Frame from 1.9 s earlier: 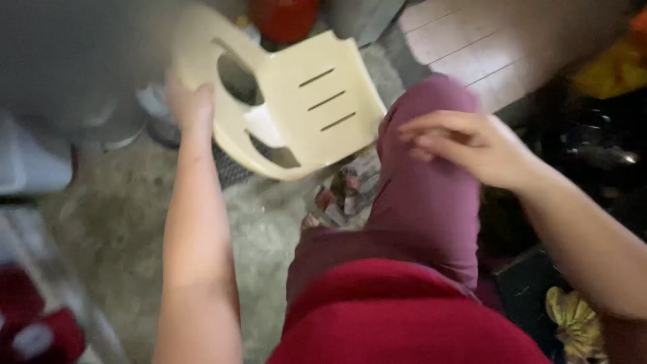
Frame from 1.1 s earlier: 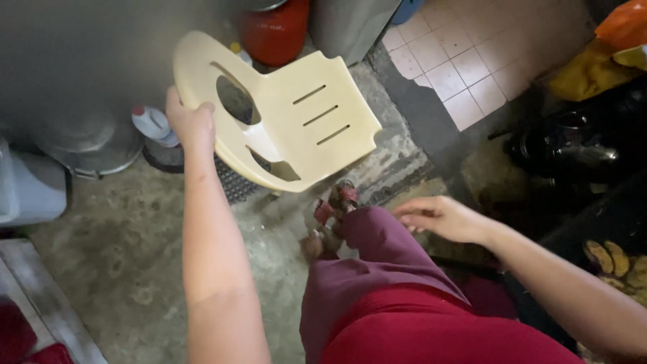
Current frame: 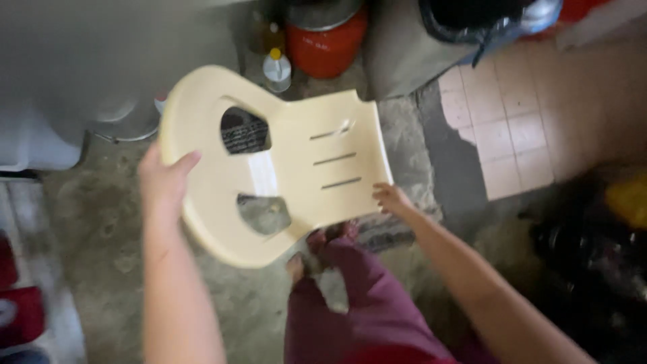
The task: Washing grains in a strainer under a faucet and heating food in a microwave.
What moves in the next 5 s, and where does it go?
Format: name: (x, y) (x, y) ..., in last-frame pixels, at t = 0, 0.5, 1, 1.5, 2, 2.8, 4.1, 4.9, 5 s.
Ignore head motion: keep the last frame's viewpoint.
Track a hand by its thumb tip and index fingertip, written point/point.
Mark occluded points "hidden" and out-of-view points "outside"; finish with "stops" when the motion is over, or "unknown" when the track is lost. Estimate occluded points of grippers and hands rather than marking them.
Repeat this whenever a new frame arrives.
cream plastic chair: (273, 170) (276, 163) (262, 160) (392, 152) (510, 218) (575, 266) hidden hidden hidden
left hand: (195, 156)/(177, 134) (193, 159)/(172, 150) unknown
right hand: (375, 198)/(374, 185) (370, 170)/(381, 168) (364, 165)/(372, 167) (448, 214)/(441, 229) (509, 318)/(495, 346) (458, 274)/(454, 268) outside outside outside

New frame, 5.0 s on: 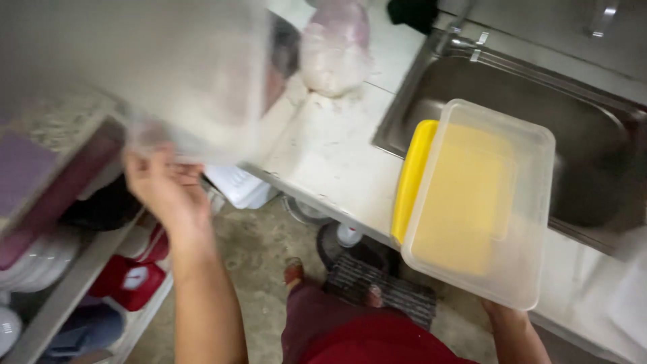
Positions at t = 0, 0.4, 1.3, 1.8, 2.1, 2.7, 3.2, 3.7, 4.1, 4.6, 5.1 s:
small clear plastic container: (197, 81) (46, 119) hidden hidden hidden (75, 111) stops
clear rectangular plastic container: (480, 202) (395, 173) (294, 115) (343, 104) (343, 104) (295, 117) (435, 82) (454, 137) (454, 109) (407, 63) (418, 51)
container with yellow lid: (453, 194) (390, 176) (316, 128) (319, 136) stops
plastic bag with purple contents: (337, 45) (337, 45) (337, 45) (337, 45) (337, 45) (337, 45) (337, 45) (346, 49) (349, 49) (337, 44) (341, 42)
left hand: (172, 146)/(149, 127) (26, 162)/(13, 170) (228, 144)/(231, 129) (425, 203)/(434, 194) (450, 180)/(458, 165) (217, 157)/(202, 135) (339, 128)/(327, 102) (390, 92)/(398, 78) (355, 97)/(375, 58) (343, 98)/(353, 56) (348, 93)/(352, 63)
right hand: (469, 224)/(464, 216) (429, 225)/(424, 221) (361, 200)/(376, 176) (540, 231)/(566, 209) (497, 229)/(510, 207) (379, 134)/(381, 112) (506, 93)/(518, 71) (521, 91)/(515, 91) (511, 48)/(503, 52) (455, 23)/(486, 11) (386, 120)/(387, 91)

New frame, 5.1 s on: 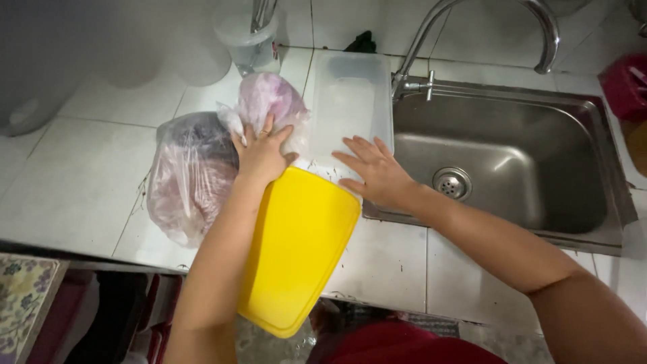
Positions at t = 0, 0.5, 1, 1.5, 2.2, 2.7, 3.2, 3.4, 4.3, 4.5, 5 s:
container with yellow lid: (291, 249) (291, 249) (284, 251) (314, 235) (334, 231) (327, 228) (333, 234) stops
plastic bag with purple contents: (271, 113) (275, 124) (275, 124) (275, 124) (277, 118) (269, 119) (265, 132) (262, 134) (268, 135) (266, 141) (270, 134)
left hand: (295, 160)/(289, 129) (244, 177)/(244, 162) (294, 200)/(289, 181) (360, 203)/(343, 169) (272, 150)/(252, 126) (242, 104)/(246, 109) (251, 135)/(252, 136) (239, 131)/(240, 136) (224, 135)/(214, 130) (237, 128)/(234, 132) (229, 135)/(219, 126)
right hand: (344, 183)/(336, 153) (370, 167)/(358, 148) (367, 175)/(359, 148) (375, 164)/(361, 152) (355, 220)/(347, 206) (345, 220)/(340, 205) (259, 154)/(266, 147) (250, 144)/(260, 141) (302, 122)/(304, 97) (257, 156)/(259, 144) (262, 129)/(267, 128)

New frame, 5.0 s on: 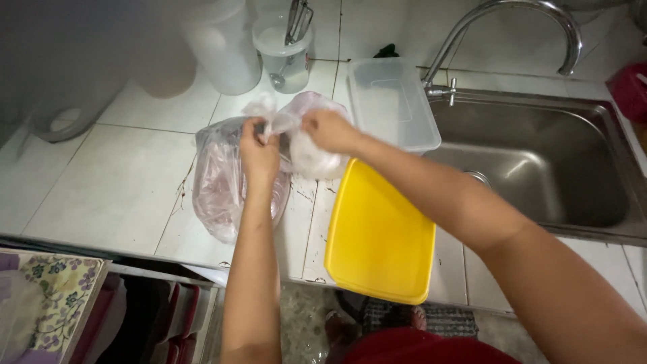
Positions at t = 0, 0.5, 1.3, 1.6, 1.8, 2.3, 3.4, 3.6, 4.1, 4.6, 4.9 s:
plastic bag with purple contents: (311, 131) (296, 151) (334, 147) stops
small plastic bag of white grains: (315, 154) (371, 98) (569, 211) (574, 231) (554, 240) (522, 245) (497, 235) (496, 234) (497, 235) (624, 233) (617, 182)
round metal strainer: hidden outside outside outside outside outside outside (623, 125) (498, 172) (498, 179) (498, 179)
left hand: (276, 132)/(266, 122) (247, 140)/(252, 117) (393, 161)/(411, 117) (521, 251)/(537, 203) (506, 234)/(509, 204) (494, 236)/(476, 206) (470, 231)/(461, 193) (466, 231)/(458, 192) (444, 219)/(434, 203) (534, 165)/(526, 174) (577, 118)/(573, 120)
right hand: (305, 126)/(308, 126) (402, 36)/(390, 34) (577, 174)/(565, 174) (531, 201)/(520, 194) (526, 207)/(510, 208) outside outside outside (545, 200)/(522, 193) (545, 192)/(531, 195) (554, 162)/(548, 165)

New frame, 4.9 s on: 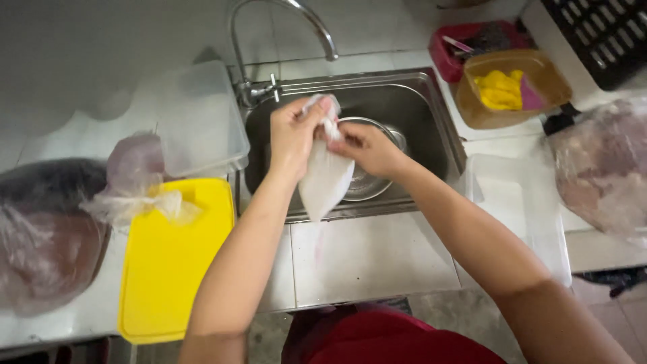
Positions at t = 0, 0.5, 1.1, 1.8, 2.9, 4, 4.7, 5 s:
small plastic bag of white grains: (326, 167) (338, 138) (334, 157) (343, 148) (327, 139) (317, 141) (334, 120) (337, 130)
left hand: (324, 102)/(328, 103) (340, 131)/(335, 123) (339, 129)/(341, 126) (342, 123)/(345, 127) (320, 133)/(324, 122) (300, 136)/(304, 137) (328, 99)/(325, 103) (332, 126)/(322, 109)
right hand: (333, 145)/(336, 147) (338, 108)/(339, 117) (341, 134)/(343, 135) (360, 119)/(359, 110) (346, 118)/(346, 113) (340, 131)/(338, 125) (351, 128)/(356, 129) (354, 131)/(359, 132)

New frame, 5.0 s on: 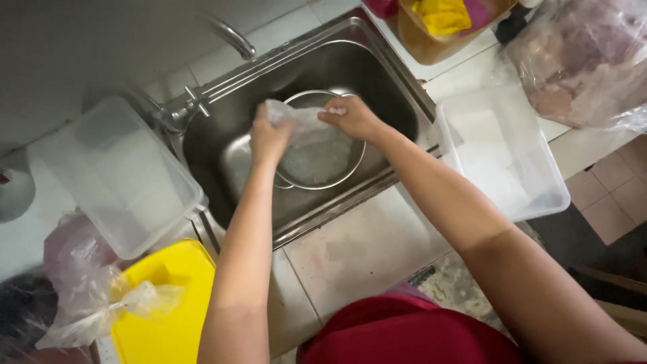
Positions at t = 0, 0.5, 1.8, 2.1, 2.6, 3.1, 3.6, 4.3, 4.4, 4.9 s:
small plastic bag of white grains: (298, 118) (326, 140) (313, 114) (314, 117) (335, 119) (322, 104) (313, 114) (310, 126) (309, 130) (310, 123)
left hand: (291, 116)/(270, 99) (298, 135)/(286, 120) (306, 121)/(309, 120) (322, 121)/(315, 115) (322, 103)/(327, 104) (325, 119)/(314, 103) (288, 127)/(301, 123) (305, 111)/(315, 107) (301, 114)/(309, 107) (298, 122)/(295, 109)
right hand: (318, 114)/(324, 111) (316, 125)/(330, 113) (307, 81)/(303, 92) (309, 97)/(303, 105) (354, 111)/(354, 115) (323, 100)/(320, 101) (325, 89)/(322, 92) (323, 115)/(313, 127) (326, 117)/(319, 123) (329, 107)/(330, 97)

